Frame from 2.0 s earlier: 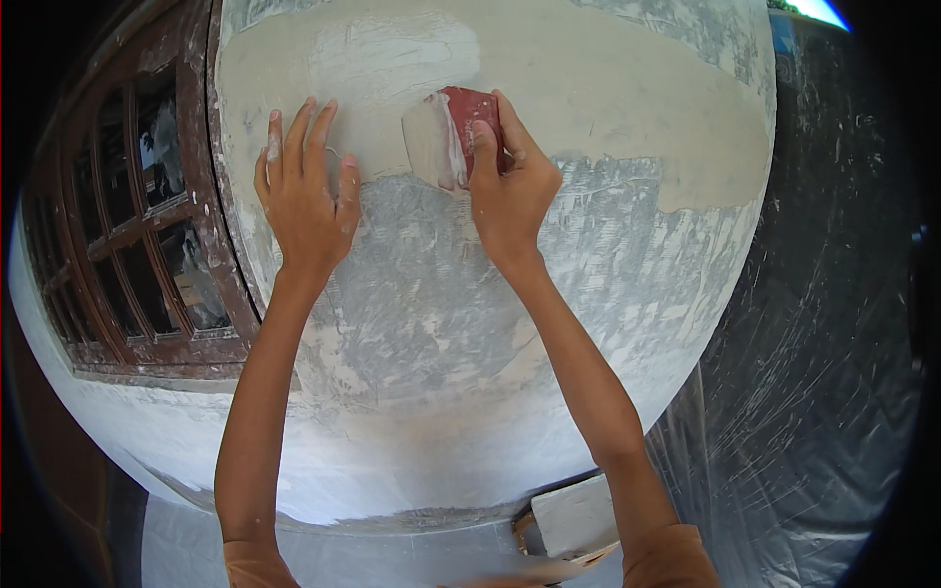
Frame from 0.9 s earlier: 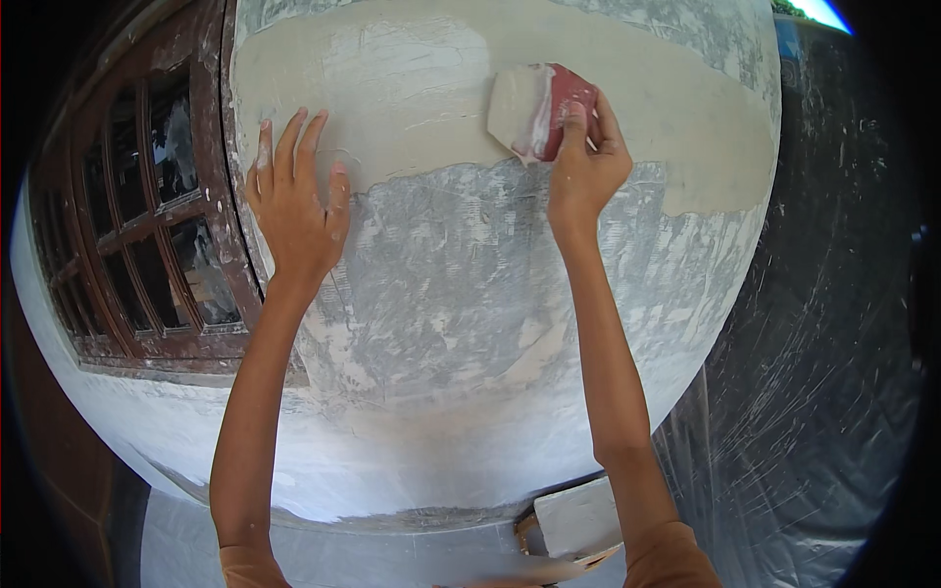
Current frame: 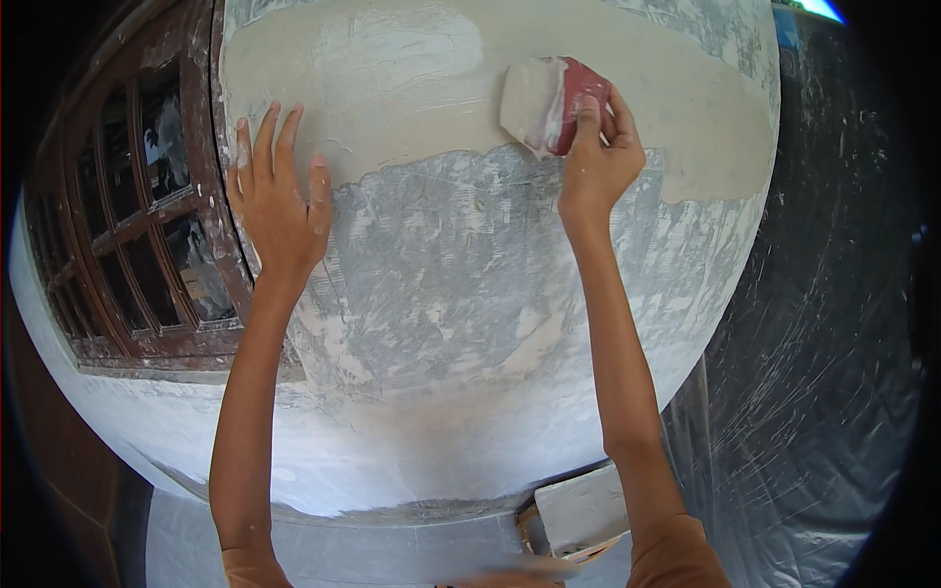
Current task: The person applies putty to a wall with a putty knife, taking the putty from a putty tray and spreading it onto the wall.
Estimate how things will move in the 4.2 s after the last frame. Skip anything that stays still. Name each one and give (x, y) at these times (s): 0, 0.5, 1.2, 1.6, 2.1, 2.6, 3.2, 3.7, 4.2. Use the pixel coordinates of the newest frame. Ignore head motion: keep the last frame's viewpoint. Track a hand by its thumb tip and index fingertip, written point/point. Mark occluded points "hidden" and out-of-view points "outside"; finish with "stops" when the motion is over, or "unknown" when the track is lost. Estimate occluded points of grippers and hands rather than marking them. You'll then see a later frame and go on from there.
red putty knife: (553, 106) (493, 122) (454, 109) (420, 87) (427, 91) (457, 112) (540, 121) (573, 97) (591, 109)
right hand: (588, 100)/(597, 86) (528, 115)/(540, 95) (487, 95)/(497, 77) (451, 72)/(462, 54) (459, 73)/(468, 56) (490, 100)/(501, 84) (569, 116)/(581, 103) (584, 89)/(596, 78) (602, 98)/(611, 88)

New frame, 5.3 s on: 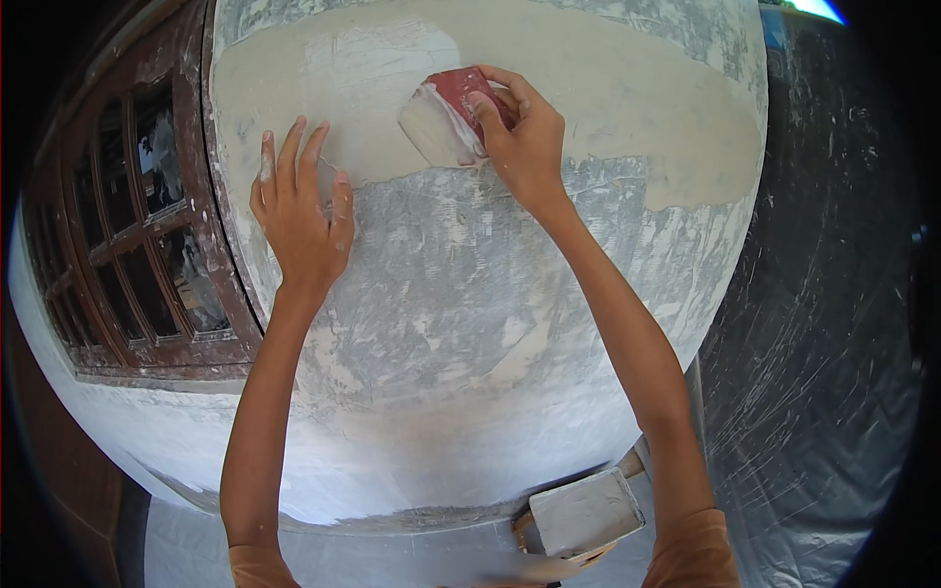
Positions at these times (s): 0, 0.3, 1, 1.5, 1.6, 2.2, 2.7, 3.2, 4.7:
red putty knife: (453, 116) (464, 113) (606, 113) (639, 141) (607, 128) (559, 139) (645, 143) (650, 124) (666, 375)
left hand: (339, 173)/(323, 125) (348, 171)/(330, 124) (358, 170)/(344, 122) (345, 169)/(327, 122) (346, 171)/(329, 122) (348, 171)/(332, 125) (356, 172)/(341, 125) (382, 168)/(365, 120) (545, 412)/(529, 380)
right hand: (493, 91)/(499, 70) (497, 95)/(502, 76) (629, 110)/(639, 102) (649, 137)/(657, 130) (626, 127)/(635, 118) (587, 137)/(598, 124) (660, 140)/(668, 132) (671, 122)/(679, 115) (685, 364)/(688, 347)

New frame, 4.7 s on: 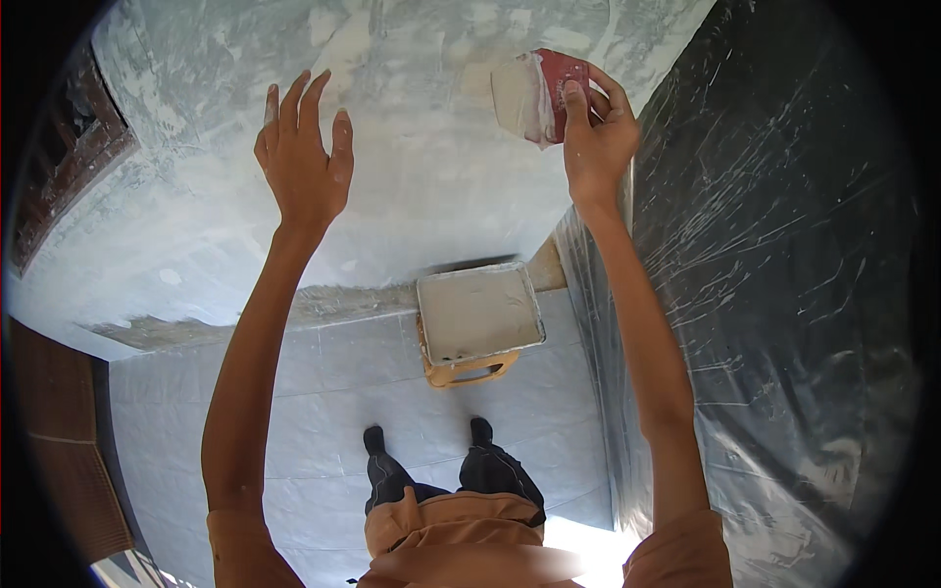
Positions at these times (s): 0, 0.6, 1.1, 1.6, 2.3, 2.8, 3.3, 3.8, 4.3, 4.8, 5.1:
red putty knife: (540, 97) (489, 321) (471, 345) (460, 350) (464, 345) (461, 352) (478, 338) (495, 250) (597, 71) outside outside
left hand: (343, 112)/(327, 74) (417, 359)/(404, 349) (428, 366)/(428, 366) (432, 365)/(430, 367) (431, 364)/(429, 366) (431, 365)/(429, 367) (430, 368)/(430, 371) (405, 267)/(390, 252) (355, 36)/outside unknown
right hand: (569, 86)/(579, 71) (495, 316)/(492, 308) (479, 341)/(472, 337) (469, 349)/(459, 344) (471, 340)/(463, 335) (470, 349)/(460, 346) (478, 328)/(472, 325) (513, 240)/(507, 237) (637, 77)/(613, 68) outside outside

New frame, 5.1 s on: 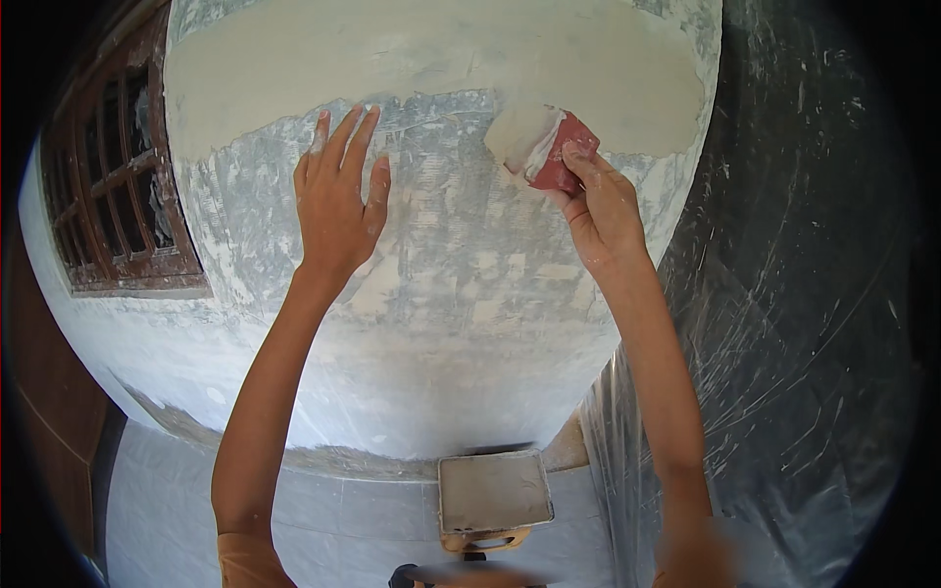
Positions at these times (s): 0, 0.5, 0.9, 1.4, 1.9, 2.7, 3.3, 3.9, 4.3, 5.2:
red putty knife: (547, 150) (424, 83) (406, 93) (442, 100) (519, 56) (525, 74) (468, 59) (422, 82) (470, 82) (487, 67)
left hand: (381, 160)/(375, 111) (367, 109)/(358, 71) (358, 98)/(352, 62) (355, 100)/(350, 64) (333, 101)/(325, 65) (342, 106)/(333, 68) (346, 102)/(338, 67) (353, 107)/(346, 69) (349, 107)/(342, 72) (345, 97)/(337, 60)
right hand: (569, 145)/(556, 140) (445, 112)/(429, 77) (404, 130)/(383, 103) (454, 116)/(463, 76) (534, 53)/(561, 30) (541, 70)/(568, 49) (489, 51)/(512, 27) (452, 72)/(472, 45) (492, 76)/(515, 49) (509, 60)/(533, 37)

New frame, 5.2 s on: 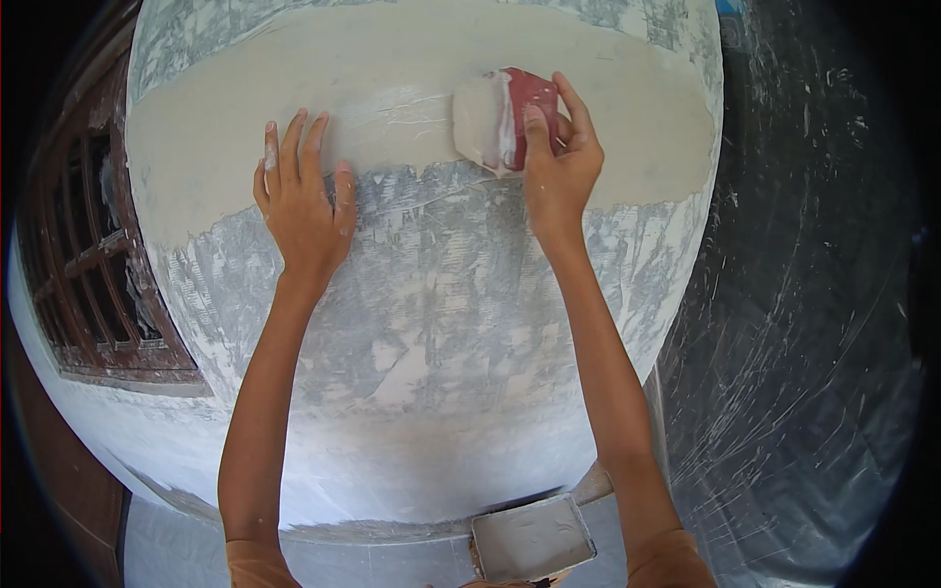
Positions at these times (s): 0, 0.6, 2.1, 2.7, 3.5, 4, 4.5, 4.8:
red putty knife: (504, 121) (421, 107) (441, 148) (515, 132) (505, 101) (523, 116) (630, 148) (485, 144)
left hand: (340, 164)/(326, 119) (340, 168)/(327, 122) (369, 178)/(356, 133) (377, 180)/(366, 135) (360, 181)/(349, 139) (348, 187)/(335, 141) (352, 182)/(336, 137) (377, 177)/(363, 131)
right hand: (531, 113)/(551, 83) (450, 91)/(463, 55) (470, 139)/(486, 104) (548, 126)/(565, 99) (534, 94)/(551, 66) (551, 109)/(570, 82) (643, 145)/(663, 127) (511, 137)/(526, 106)

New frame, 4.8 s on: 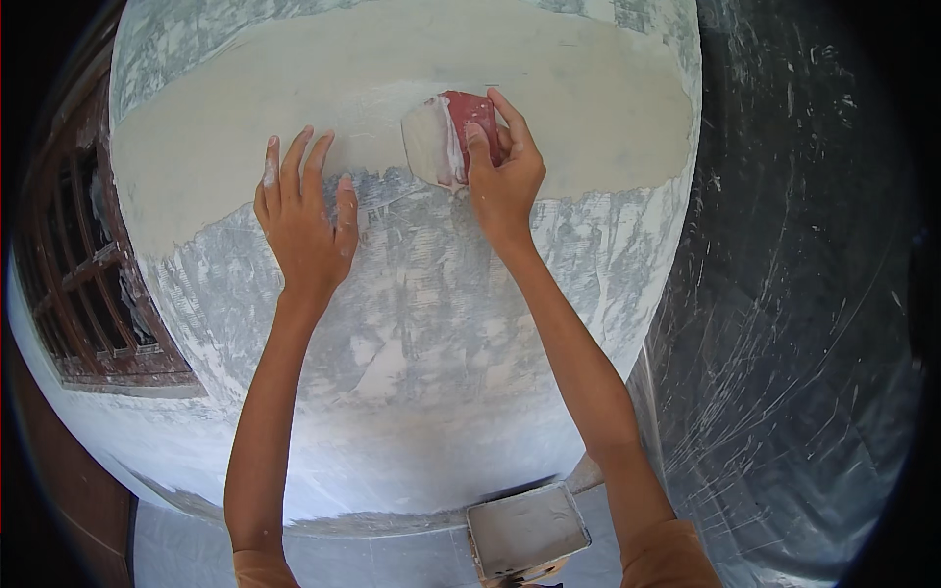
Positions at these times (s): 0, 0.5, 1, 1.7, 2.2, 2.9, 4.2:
red putty knife: (450, 138) (412, 112) (544, 97) (504, 97) (384, 126) (525, 91) (593, 83)
left hand: (343, 179)/(327, 135) (343, 175)/(326, 131) (333, 176)/(315, 132) (346, 170)/(331, 128) (341, 180)/(326, 137) (337, 180)/(323, 138) (364, 161)/(350, 119)
right hand: (475, 130)/(491, 98) (436, 102)/(447, 67) (569, 93)/(590, 69) (530, 86)/(539, 52) (403, 110)/(407, 73) (550, 85)/(566, 62) (617, 78)/(634, 58)

